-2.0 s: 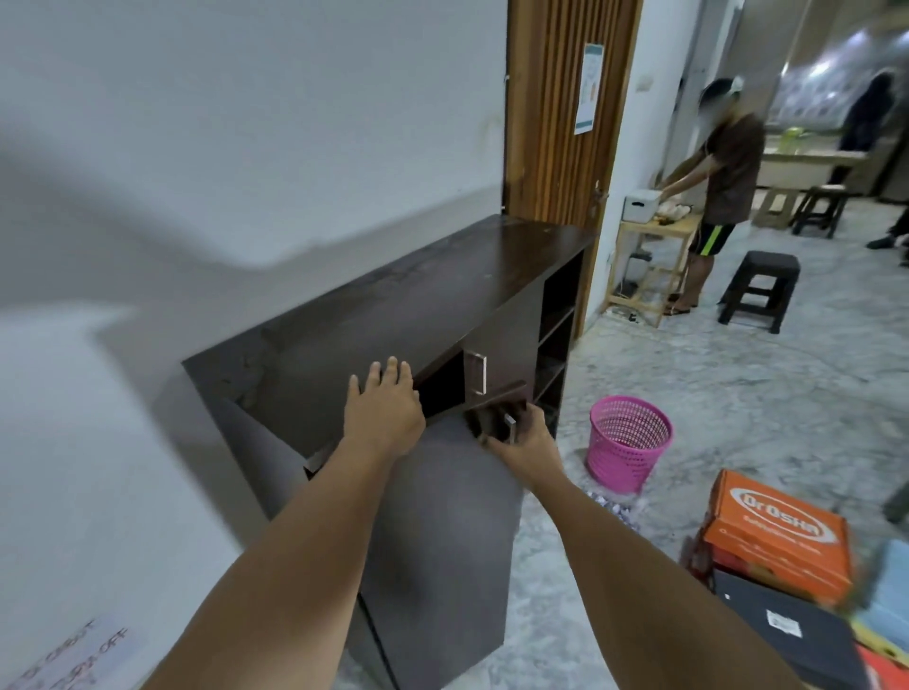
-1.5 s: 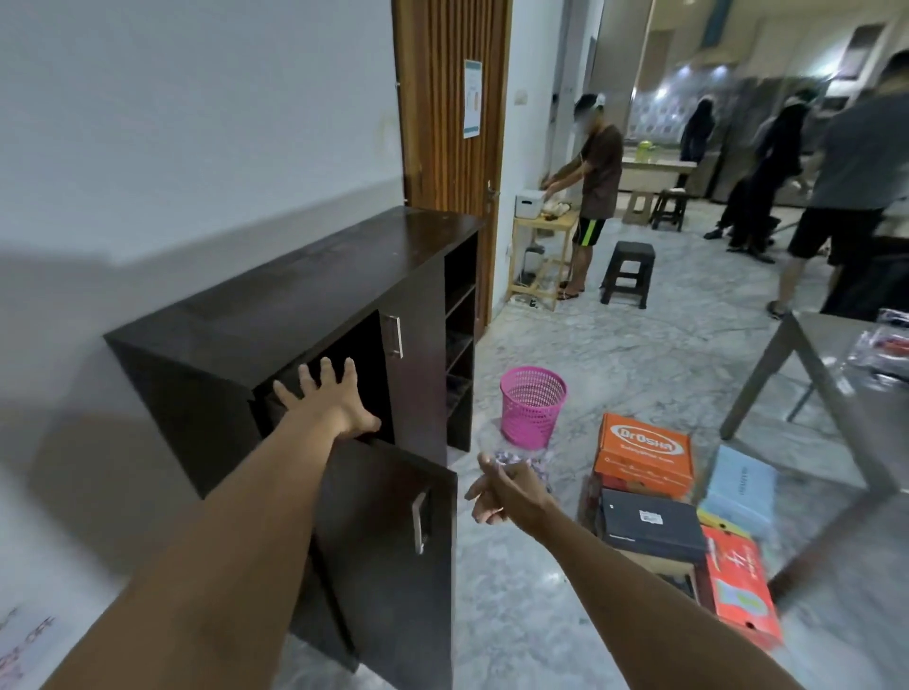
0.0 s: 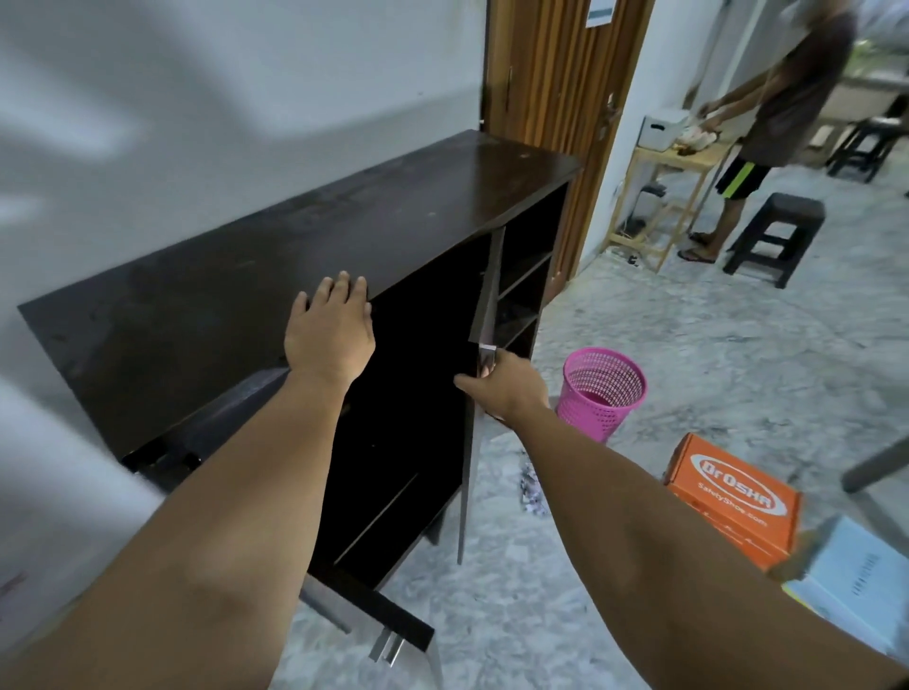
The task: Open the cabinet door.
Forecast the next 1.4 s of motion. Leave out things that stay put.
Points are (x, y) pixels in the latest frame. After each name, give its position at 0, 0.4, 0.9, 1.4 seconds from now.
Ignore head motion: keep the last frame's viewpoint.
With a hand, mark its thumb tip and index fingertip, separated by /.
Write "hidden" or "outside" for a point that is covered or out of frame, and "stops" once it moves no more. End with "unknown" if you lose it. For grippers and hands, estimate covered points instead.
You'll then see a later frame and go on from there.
dark brown right cabinet door: (479, 391) (545, 388) (575, 390) (578, 453)
left hand: (362, 307)/(356, 281) (361, 306)/(355, 279) (434, 407)/(411, 337) (465, 585)/(445, 549)
right hand: (456, 376)/(482, 371) (592, 362)/(604, 351) (570, 374)/(621, 344) (657, 626)/(691, 600)

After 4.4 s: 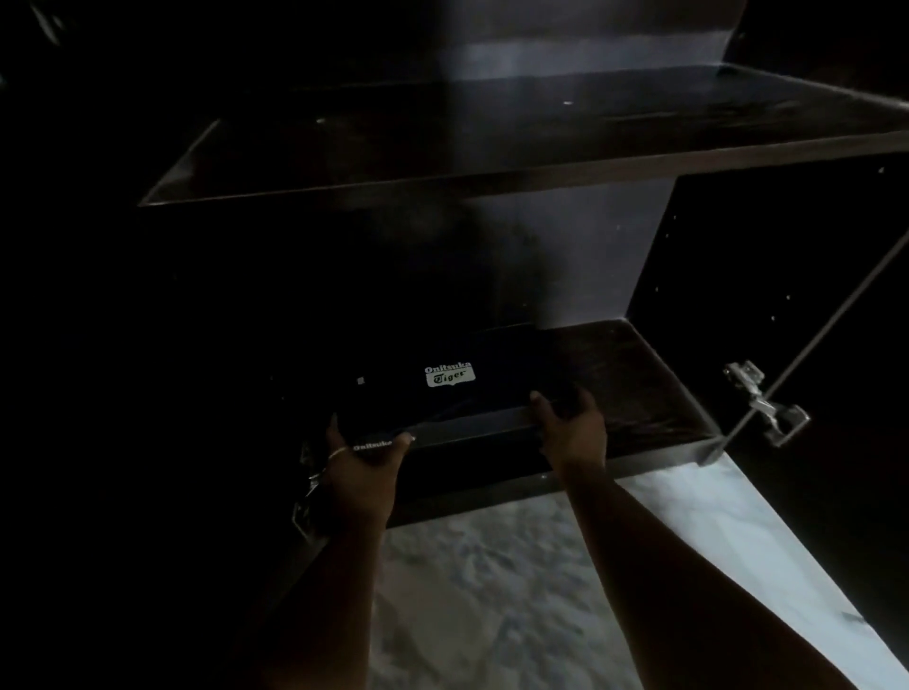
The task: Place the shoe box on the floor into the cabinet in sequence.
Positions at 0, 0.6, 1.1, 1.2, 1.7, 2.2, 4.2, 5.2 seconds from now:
dark navy Onitsuka Tiger shoe box: (449, 387) (425, 372) (444, 381) stops
left hand: (411, 435)/(339, 418) (410, 438)/(386, 431) outside outside unknown
right hand: (530, 389)/(557, 383) (534, 407)/(564, 402) outside outside unknown

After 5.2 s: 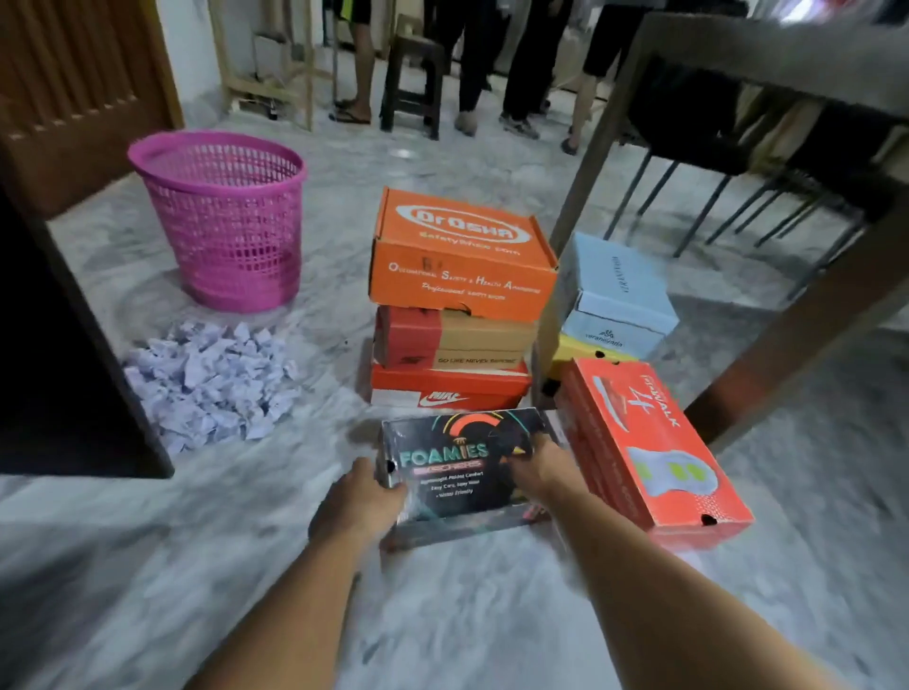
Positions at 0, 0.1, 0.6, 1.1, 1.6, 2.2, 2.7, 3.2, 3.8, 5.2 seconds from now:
black Skechers Foamies shoe box: (462, 467) (475, 461) (474, 474) (372, 505) (95, 642) outside hidden hidden hidden hidden
red GoWalk 4 shoe box: (653, 448) (653, 448) (653, 448) (653, 448) (653, 448) (653, 448) (653, 448) (653, 448) (653, 448) (488, 501)
left hand: (407, 480)/(377, 470) (439, 481)/(401, 457) (430, 513)/(378, 490) (313, 547)/(281, 547) outside unknown
right hand: (511, 463)/(522, 457) (530, 474)/(545, 463) (527, 476)/(558, 485) (447, 514)/(470, 509) (233, 564)/(278, 554) outside unknown

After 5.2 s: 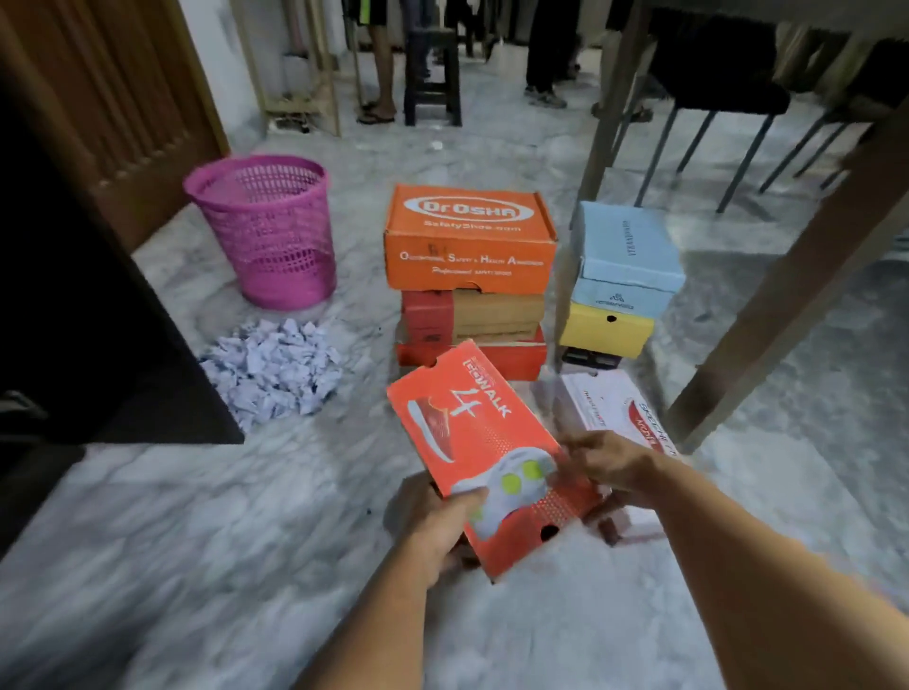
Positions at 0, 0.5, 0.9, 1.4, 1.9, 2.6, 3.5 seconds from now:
red GoWalk 4 shoe box: (486, 452) (129, 530) outside outside outside stops
white Skechers shoe box: (621, 427) (621, 427) (621, 427) (621, 427) (621, 427) (621, 427) (558, 471)
left hand: (493, 492)/(476, 488) (96, 587)/(121, 587) outside outside outside (438, 397)/(430, 405) (567, 491)/(548, 496)
right hand: (557, 482)/(541, 450) (225, 516)/(199, 482) outside outside outside/(33, 465) (557, 448)/(576, 426) (582, 497)/(597, 475)

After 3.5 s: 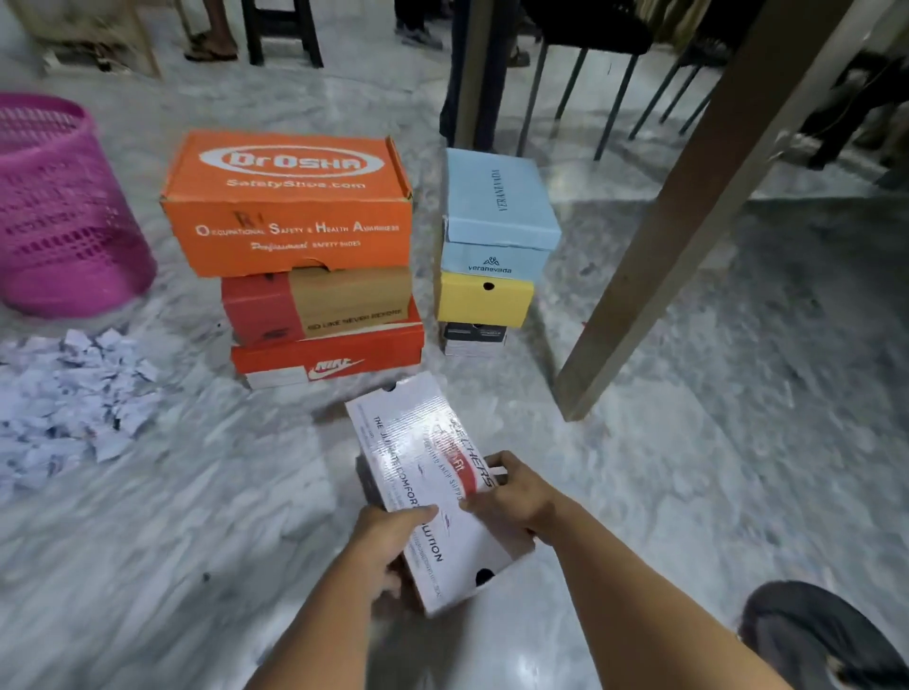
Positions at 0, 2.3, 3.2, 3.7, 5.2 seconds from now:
orange Dr Osha shoe box: (288, 199) (288, 199) (303, 205) (154, 265) hidden
left hand: (445, 513)/(429, 516) (32, 564)/(4, 577) (217, 188)/(188, 218) outside unknown
right hand: (466, 512)/(484, 477) (220, 464)/(249, 453) (388, 195)/(405, 204) (336, 253)/(344, 252) unknown

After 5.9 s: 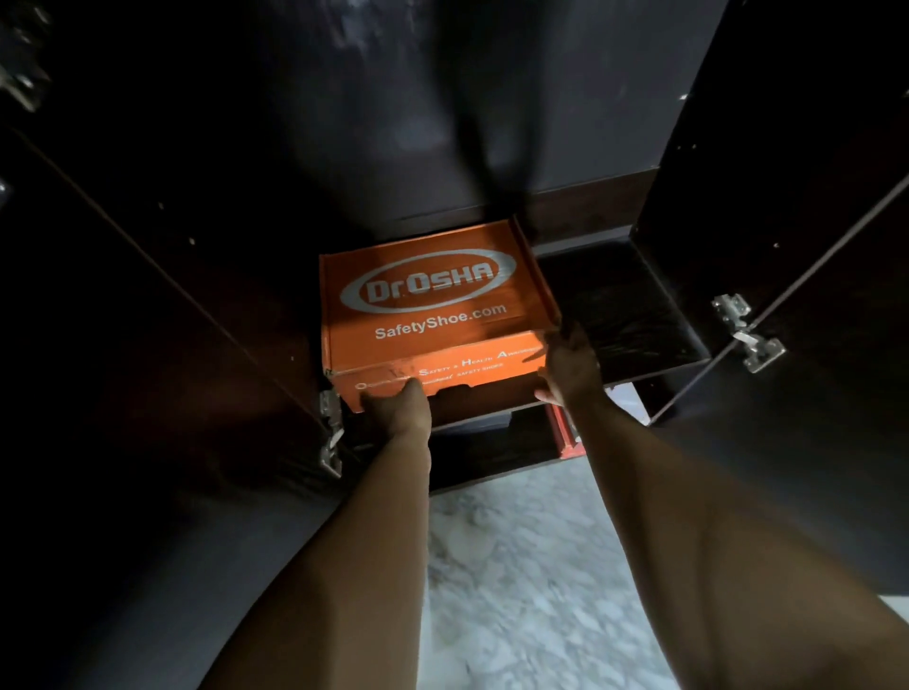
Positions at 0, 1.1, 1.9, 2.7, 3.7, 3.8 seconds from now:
orange Dr Osha shoe box: (433, 306) hidden hidden (476, 363) stops
tan and red Skechers Performance shoe box: outside outside outside outside (444, 262) (431, 257)
left hand: (417, 378)/(400, 381) outside outside outside (404, 319)/(328, 298) (392, 315)/(311, 292)
right hand: (543, 331)/(548, 336) outside outside outside (533, 279)/(562, 268) (514, 267)/(547, 258)

